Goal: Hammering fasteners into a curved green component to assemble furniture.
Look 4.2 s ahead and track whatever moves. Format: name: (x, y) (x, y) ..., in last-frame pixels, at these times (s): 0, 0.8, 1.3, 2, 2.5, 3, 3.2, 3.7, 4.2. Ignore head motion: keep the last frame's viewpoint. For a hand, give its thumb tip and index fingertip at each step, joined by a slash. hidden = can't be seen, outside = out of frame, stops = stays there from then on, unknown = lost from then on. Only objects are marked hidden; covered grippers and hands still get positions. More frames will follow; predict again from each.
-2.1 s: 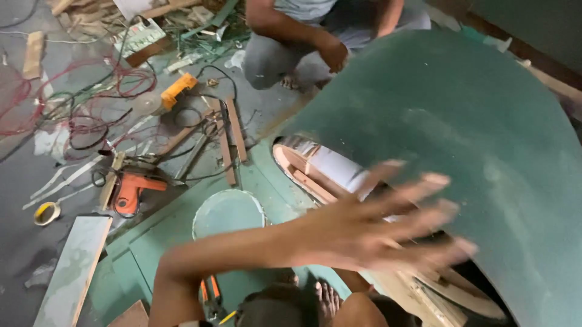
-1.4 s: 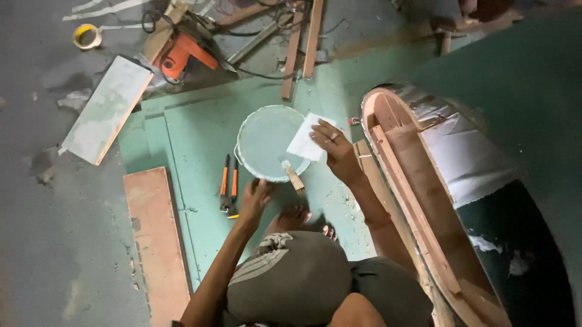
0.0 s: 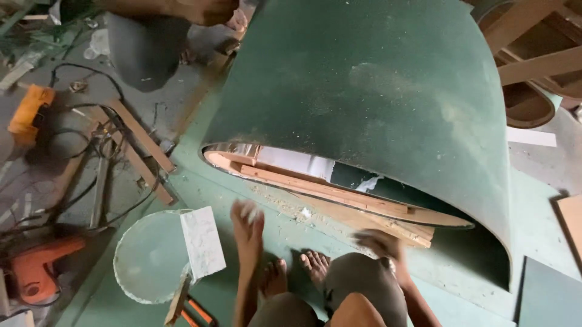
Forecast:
curved green sheet on oval wooden frame: (359, 123) (357, 115) (361, 114) (377, 102) (445, 63) (389, 46) (378, 72) (367, 64) (347, 46)
left hand: (261, 214)/(246, 204) (256, 164)/(220, 165) (240, 129)/(220, 122) (193, 22)/(189, 13) outside outside (310, 8)/(264, 15) outside/(253, 7) outside
right hand: (375, 248)/(357, 238) (426, 229)/(432, 219) (406, 229)/(411, 219) (493, 180)/(475, 148) outside outside outside outside outside

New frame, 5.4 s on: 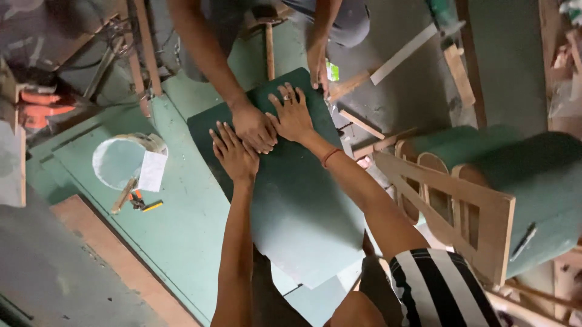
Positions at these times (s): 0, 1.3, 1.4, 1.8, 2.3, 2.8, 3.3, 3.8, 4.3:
curved green sheet on oval wooden frame: (282, 173) (266, 156) (266, 156) (266, 158) (263, 154) (262, 155) (262, 153) (265, 162) (267, 165)
left hand: (243, 139)/(225, 125) (242, 120)/(214, 108) (241, 120)/(214, 108) (236, 118)/(213, 106) (241, 119)/(221, 103) (242, 114)/(218, 102) (243, 115)/(217, 103) (242, 120)/(216, 107) (243, 121)/(217, 108)
right hand: (270, 115)/(271, 96) (265, 113)/(263, 83) (264, 113)/(263, 84) (266, 123)/(268, 93) (261, 123)/(265, 92) stops

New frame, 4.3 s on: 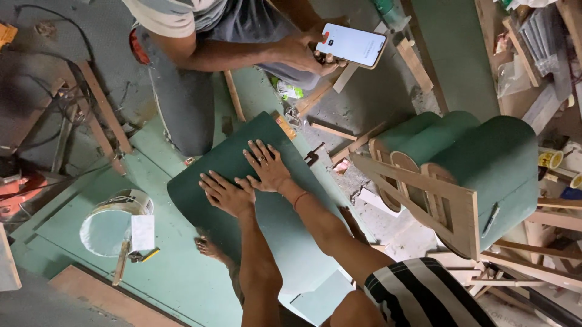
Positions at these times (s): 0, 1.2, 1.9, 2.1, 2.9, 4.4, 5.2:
curved green sheet on oval wooden frame: (261, 204) (262, 207) (256, 200) (256, 198) (263, 205) (254, 195) (257, 202)
right hand: (248, 176)/(246, 149) (248, 170)/(245, 143) (247, 161)/(243, 138) stops

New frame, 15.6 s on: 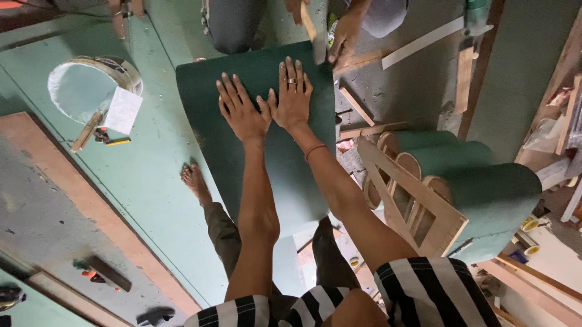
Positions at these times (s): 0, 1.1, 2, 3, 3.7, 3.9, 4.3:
curved green sheet on oval wooden frame: (260, 138) (260, 139) (261, 138) (261, 138) (268, 143) (272, 138) (274, 144)
left hand: (258, 96)/(233, 76) (259, 97)/(235, 76) (259, 97)/(234, 77) (257, 97)/(234, 77) (264, 96)/(239, 75) (267, 95)/(241, 75) (268, 99)/(246, 78)

